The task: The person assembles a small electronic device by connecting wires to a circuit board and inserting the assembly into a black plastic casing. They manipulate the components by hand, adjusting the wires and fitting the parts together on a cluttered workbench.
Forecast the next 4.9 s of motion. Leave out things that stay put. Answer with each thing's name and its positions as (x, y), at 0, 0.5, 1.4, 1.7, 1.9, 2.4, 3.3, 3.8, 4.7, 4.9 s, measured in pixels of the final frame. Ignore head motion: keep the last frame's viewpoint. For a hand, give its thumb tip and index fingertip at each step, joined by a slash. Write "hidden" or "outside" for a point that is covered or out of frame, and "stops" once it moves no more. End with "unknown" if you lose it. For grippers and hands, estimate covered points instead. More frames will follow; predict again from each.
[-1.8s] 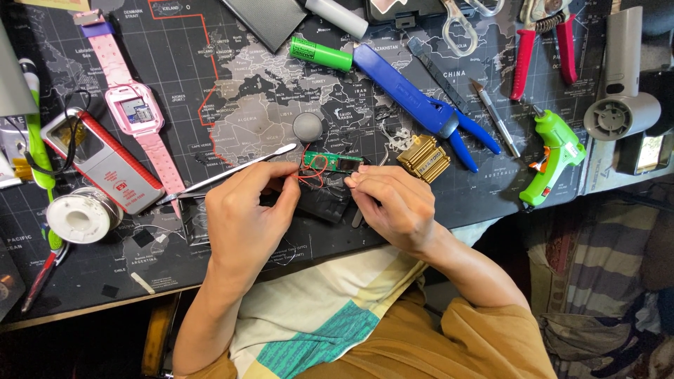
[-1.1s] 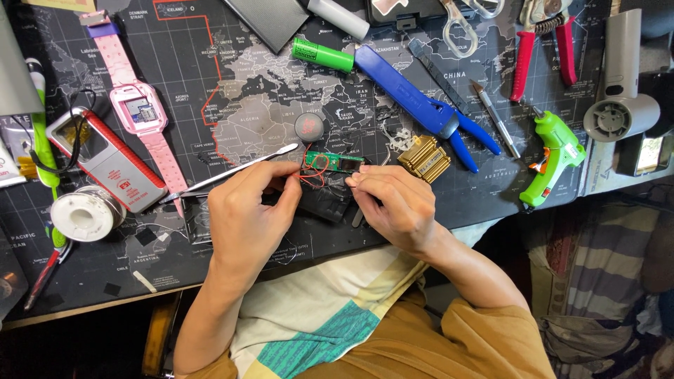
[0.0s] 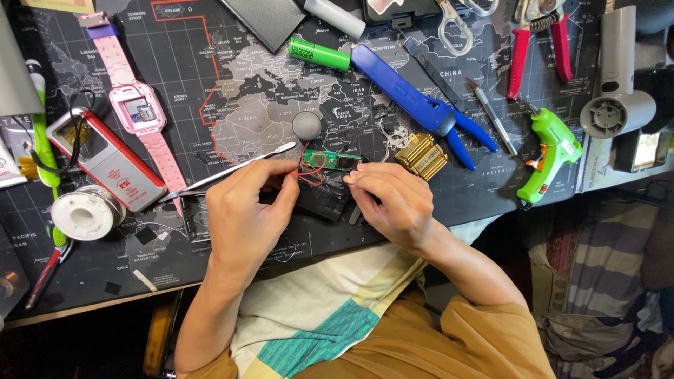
round gray display module with red wires: (306, 125) (287, 116) (194, 69) stops
green circuit board: (332, 161) (328, 173) (327, 167) (331, 176) (335, 177) (335, 175) (336, 165) (338, 162) (343, 157) (359, 155)
black battery pack: (321, 200) (321, 200) (321, 200) (321, 200) (321, 200) (324, 202) (298, 164) (301, 143) (337, 189) (344, 198)
left hand: (284, 169)/(295, 169) (240, 147)/(248, 150) (236, 136)/(232, 136) (244, 160)/(233, 148) (291, 191)/(255, 164) (340, 207)/(293, 172) (311, 188)/(303, 107) (293, 165)/(310, 177) (307, 187)/(348, 215) (316, 187)/(352, 212)
right hand: (347, 174)/(352, 182) (347, 151)/(349, 141) (337, 176)/(330, 163) (346, 180)/(332, 155) (347, 185)/(335, 161) (348, 179)/(335, 153) (311, 194)/(286, 130) (315, 162)/(306, 84) (383, 232)/(371, 181) (372, 212)/(373, 196)

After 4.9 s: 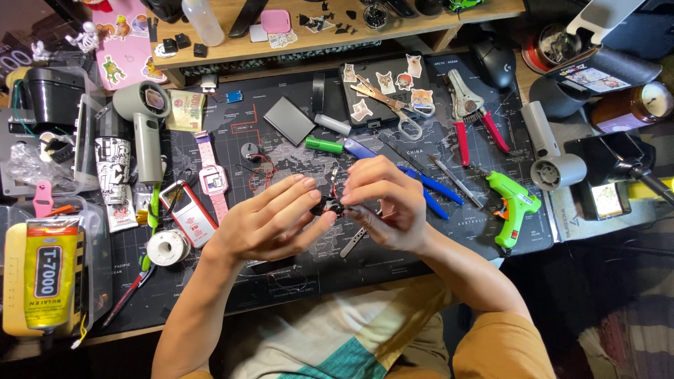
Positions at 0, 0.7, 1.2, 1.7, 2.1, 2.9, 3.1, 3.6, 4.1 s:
green circuit board: (334, 179) hidden hidden hidden hidden hidden hidden (319, 215) (343, 236)
black battery pack: (327, 206) (334, 206) (332, 206) (336, 208) (339, 209) (319, 208) (317, 216) (279, 203) (295, 218)
left hand: (312, 202)/(332, 214) (315, 222)/(340, 215) (331, 218)/(344, 215) (333, 225)/(344, 206) (328, 219)/(333, 201) (322, 219)/(314, 188) (323, 230)/(305, 184) (298, 247)/(267, 169) (290, 275)/(307, 170)
right hand: (342, 211)/(342, 201) (344, 203)/(340, 199) (337, 199)/(337, 195) (336, 204)/(335, 196) (339, 199)/(337, 196) (339, 208)/(318, 187) (353, 201)/(317, 183) (319, 246)/(300, 181) (373, 278)/(309, 225)

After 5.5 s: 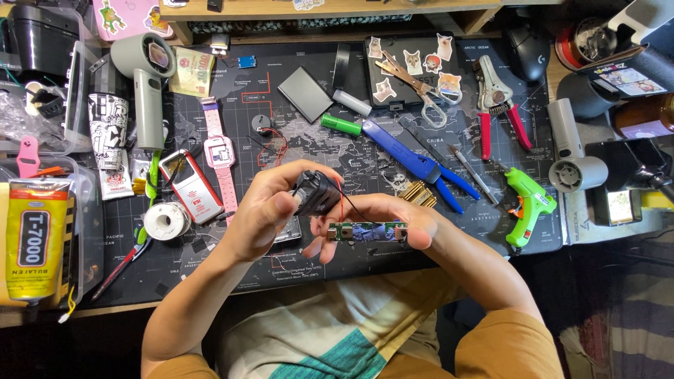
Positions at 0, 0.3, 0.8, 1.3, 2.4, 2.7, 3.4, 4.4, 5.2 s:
green circuit board: (366, 232) (366, 232) (366, 230) (364, 220) (359, 220) (359, 220) (332, 166) (328, 184) (350, 187)
black battery pack: (316, 194) (316, 191) (314, 192) (314, 195) (310, 197) (310, 197) (285, 177) (276, 178) (309, 195)
left hand: (286, 196)/(336, 181) (287, 190)/(339, 183) (285, 189)/(339, 187) (288, 192)/(337, 191) (281, 191)/(337, 188) (279, 192)/(336, 186) (247, 196)/(305, 151) (224, 180)/(303, 159) (269, 222)/(332, 169)
right hand: (429, 246)/(323, 232) (431, 245)/(322, 230) (412, 236)/(322, 235) (422, 190)/(317, 232) (419, 192)/(312, 236) (420, 192)/(315, 236) (341, 175)/(341, 160) (356, 157)/(352, 166) (353, 179)/(357, 170)

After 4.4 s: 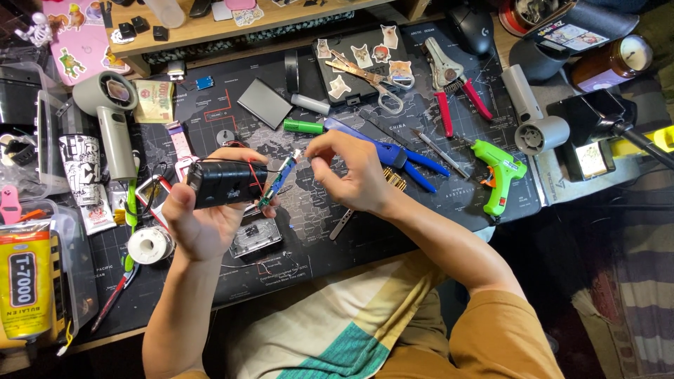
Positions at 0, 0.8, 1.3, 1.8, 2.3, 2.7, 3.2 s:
green circuit board: (279, 180) (302, 180) (300, 187) (302, 189) (280, 190) (267, 193) (264, 200)
black battery pack: (226, 182) (261, 193) (274, 206) (267, 213) (224, 195) (210, 189) (208, 196)
small blue scrap of padding: hidden hidden hidden hidden (345, 189) (548, 114) hidden
left hand: (169, 190)/(255, 162) (216, 222)/(287, 167) (246, 256)/(295, 176) (233, 259)/(289, 182) (168, 207)/(263, 168) (161, 192)/(255, 171) (158, 197)/(254, 178)
right hand: (312, 153)/(310, 162) (306, 172)/(308, 164) (304, 179)/(303, 174) (311, 186)/(311, 190) (348, 189)/(350, 190) (562, 117)/(540, 115) (343, 153)/(335, 150)

